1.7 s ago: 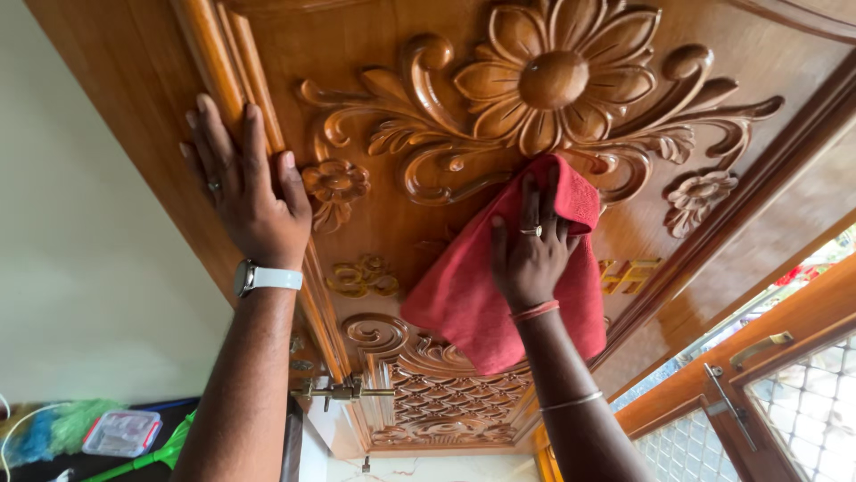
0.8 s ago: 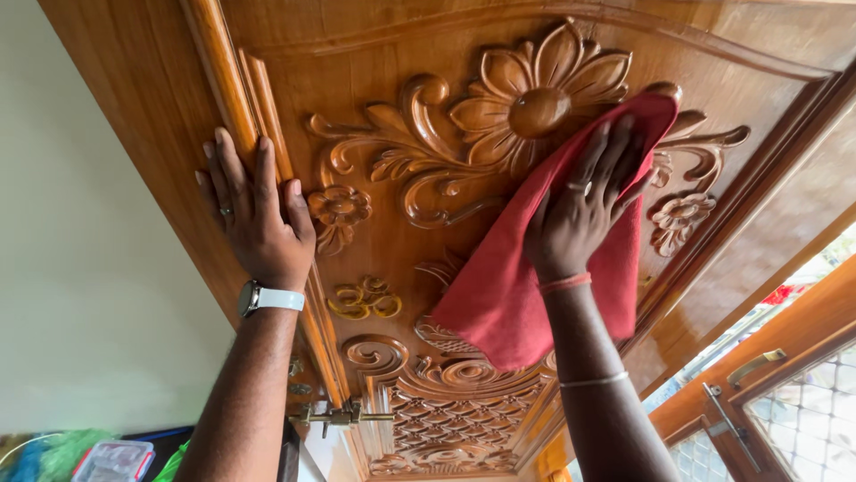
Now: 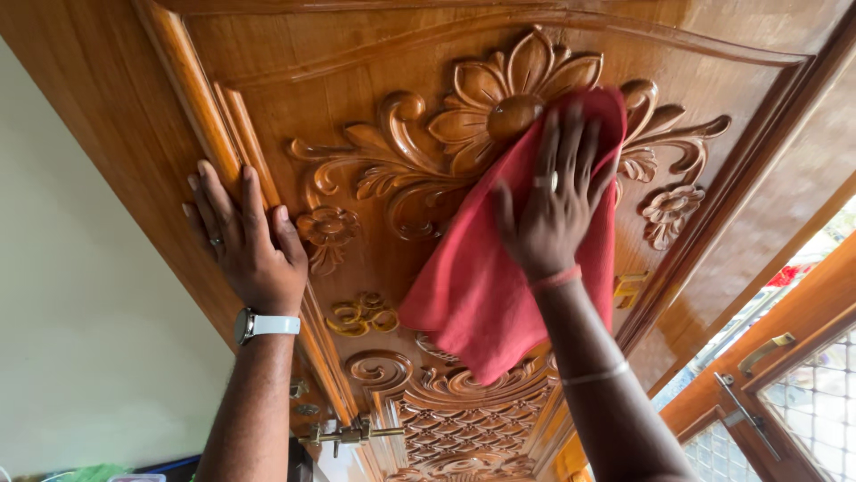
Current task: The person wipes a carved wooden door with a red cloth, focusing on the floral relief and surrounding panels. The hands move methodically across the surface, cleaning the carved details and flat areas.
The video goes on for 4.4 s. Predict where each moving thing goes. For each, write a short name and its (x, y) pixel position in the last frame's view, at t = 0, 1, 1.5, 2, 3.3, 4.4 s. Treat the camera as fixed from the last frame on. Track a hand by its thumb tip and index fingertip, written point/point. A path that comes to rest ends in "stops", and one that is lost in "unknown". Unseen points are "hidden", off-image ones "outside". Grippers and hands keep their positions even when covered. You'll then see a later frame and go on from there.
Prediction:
red cloth: (515, 248) (485, 241) (540, 247) (626, 239) (637, 229) (655, 226)
left hand: (279, 202)/(247, 164) (280, 208)/(252, 170) (316, 223)/(238, 196) (444, 184)/(413, 137) (550, 167)/(528, 107) (548, 171)/(528, 116)
right hand: (496, 178)/(560, 115) (434, 198)/(468, 127) (470, 176)/(525, 116) (583, 157)/(672, 83) (561, 196)/(606, 123) (566, 180)/(620, 109)

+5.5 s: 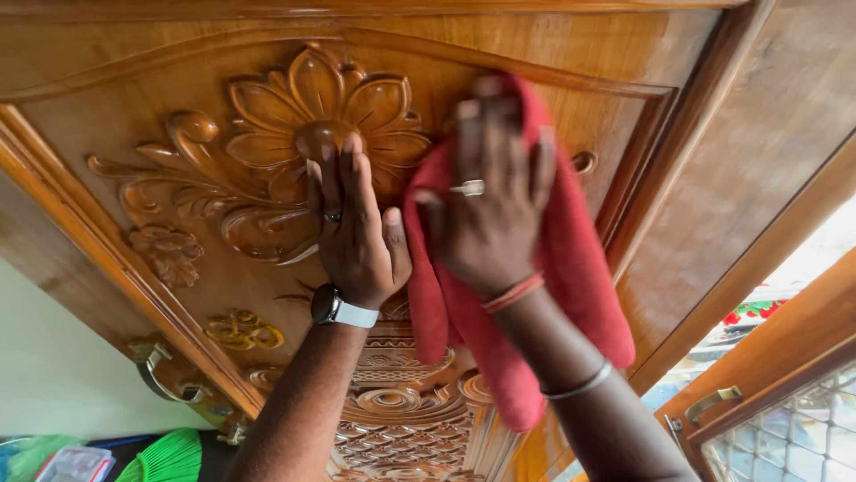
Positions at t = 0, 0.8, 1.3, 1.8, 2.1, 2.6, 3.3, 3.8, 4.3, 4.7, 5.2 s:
red cloth: (515, 254) (472, 260) (462, 246) (477, 279) (479, 287) (468, 259) (467, 263) (449, 253) (440, 256) (432, 245) (441, 266)
left hand: (390, 206)/(355, 150) (413, 249)/(354, 154) (407, 254)/(352, 150) (408, 251)/(353, 148) (416, 244)/(369, 152) (413, 245)/(369, 151) (419, 230)/(374, 151) (414, 228)/(374, 150) (404, 245)/(371, 156) (405, 242)/(373, 155) (397, 255)/(365, 161)
right hand: (416, 186)/(462, 108) (406, 199)/(399, 132) (429, 161)/(431, 78) (444, 197)/(412, 159) (459, 218)/(489, 162) (392, 179)/(398, 112) (443, 139)/(436, 126) (443, 141)/(418, 123) (426, 150)/(396, 143) (423, 112)/(406, 103) (410, 172)/(390, 152)

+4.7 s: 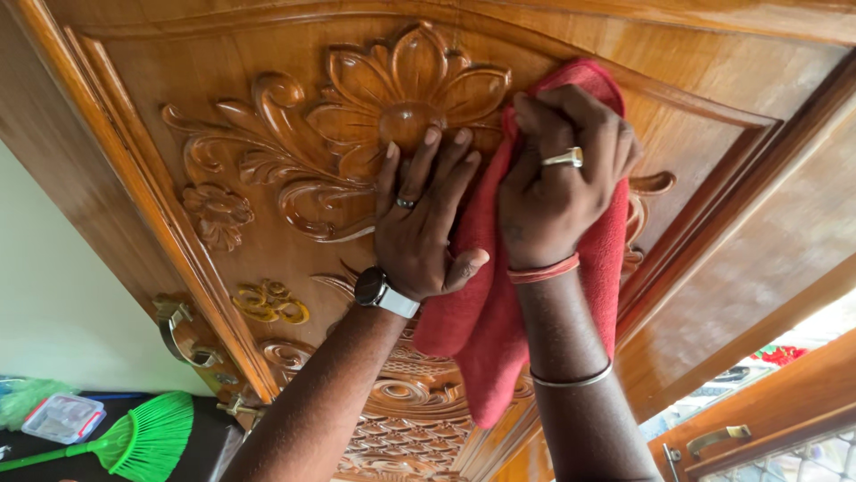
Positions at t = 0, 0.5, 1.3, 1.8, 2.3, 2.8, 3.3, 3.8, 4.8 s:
red cloth: (515, 254) (516, 276) (535, 302) (566, 298) (565, 314) (548, 294) (509, 298) (442, 353) (392, 212)
left hand: (488, 246)/(467, 150) (479, 258)/(459, 156) (479, 244)/(447, 146) (477, 217)/(451, 148) (475, 215)/(467, 157) (465, 214)/(461, 156) (477, 273)/(457, 171) (446, 325)/(420, 293) (484, 248)/(482, 203)
right hand: (535, 118)/(524, 106) (503, 175)/(488, 152) (500, 228)/(568, 156) (536, 221)/(621, 154) (546, 231)/(631, 171) (513, 226)/(593, 155) (482, 203)/(504, 143) (431, 249)/(421, 239) (534, 216)/(556, 178)

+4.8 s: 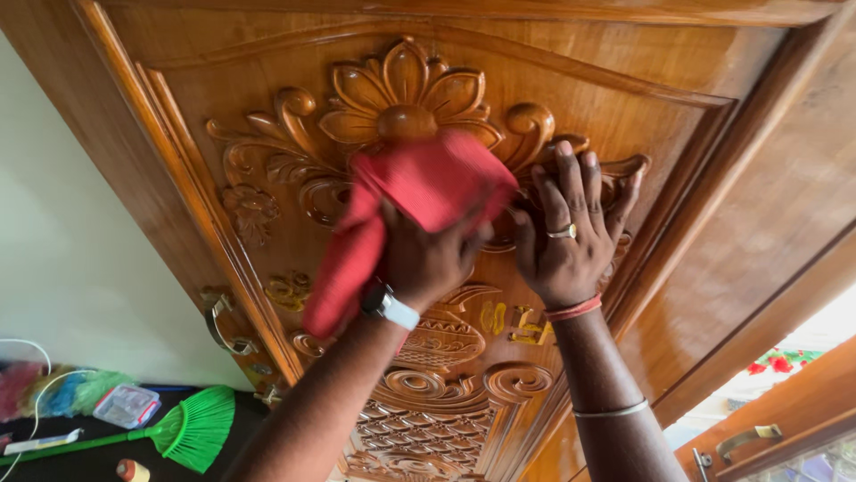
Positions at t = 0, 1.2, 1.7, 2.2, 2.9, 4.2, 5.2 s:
red cloth: (408, 208) (370, 183) (377, 187) (377, 213) (404, 218) (422, 230) (422, 206)
left hand: (486, 236)/(483, 198) (403, 165)/(387, 103) (408, 141)/(404, 84) (399, 167)/(387, 109) (446, 156)/(413, 102) (460, 180)/(463, 123) (463, 140)/(439, 77)
right hand: (525, 205)/(542, 172) (536, 209)/(543, 179) (537, 210)/(544, 180) (543, 210)/(550, 178) (539, 212)/(546, 180) (538, 210)/(546, 184) (545, 213)/(557, 187)

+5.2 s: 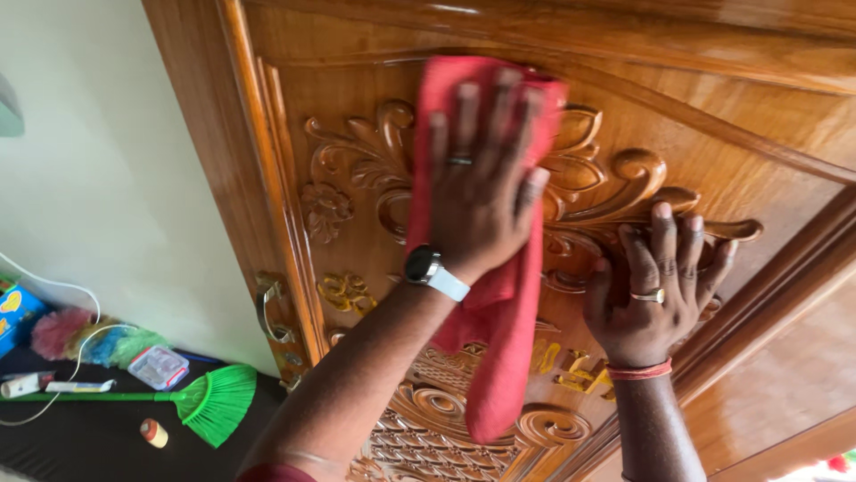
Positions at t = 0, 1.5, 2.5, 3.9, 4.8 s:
red cloth: (484, 228) (488, 296) (474, 252) (492, 272) (516, 265)
left hand: (539, 169)/(527, 104) (532, 267)/(543, 217) (516, 185)/(511, 119) (514, 190)/(499, 132) (571, 195)/(594, 137)
right hand: (610, 255)/(628, 232) (587, 260)/(634, 217) (601, 259)/(645, 224) (592, 258)/(630, 215) (593, 264)/(639, 221)

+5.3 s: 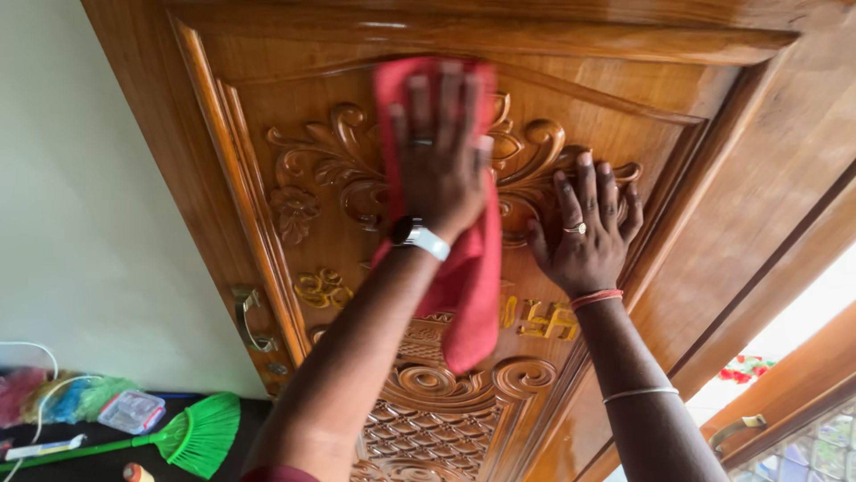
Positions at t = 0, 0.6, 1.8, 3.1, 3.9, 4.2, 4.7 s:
red cloth: (444, 208) (435, 222) (457, 224) (445, 267) (434, 221) (461, 272) (456, 277)
left hand: (483, 137)/(471, 82) (472, 156)/(455, 105) (505, 165)/(509, 110) (480, 214)/(476, 165) (445, 140)/(421, 83) (483, 208)/(467, 158) (480, 204)/(440, 155)

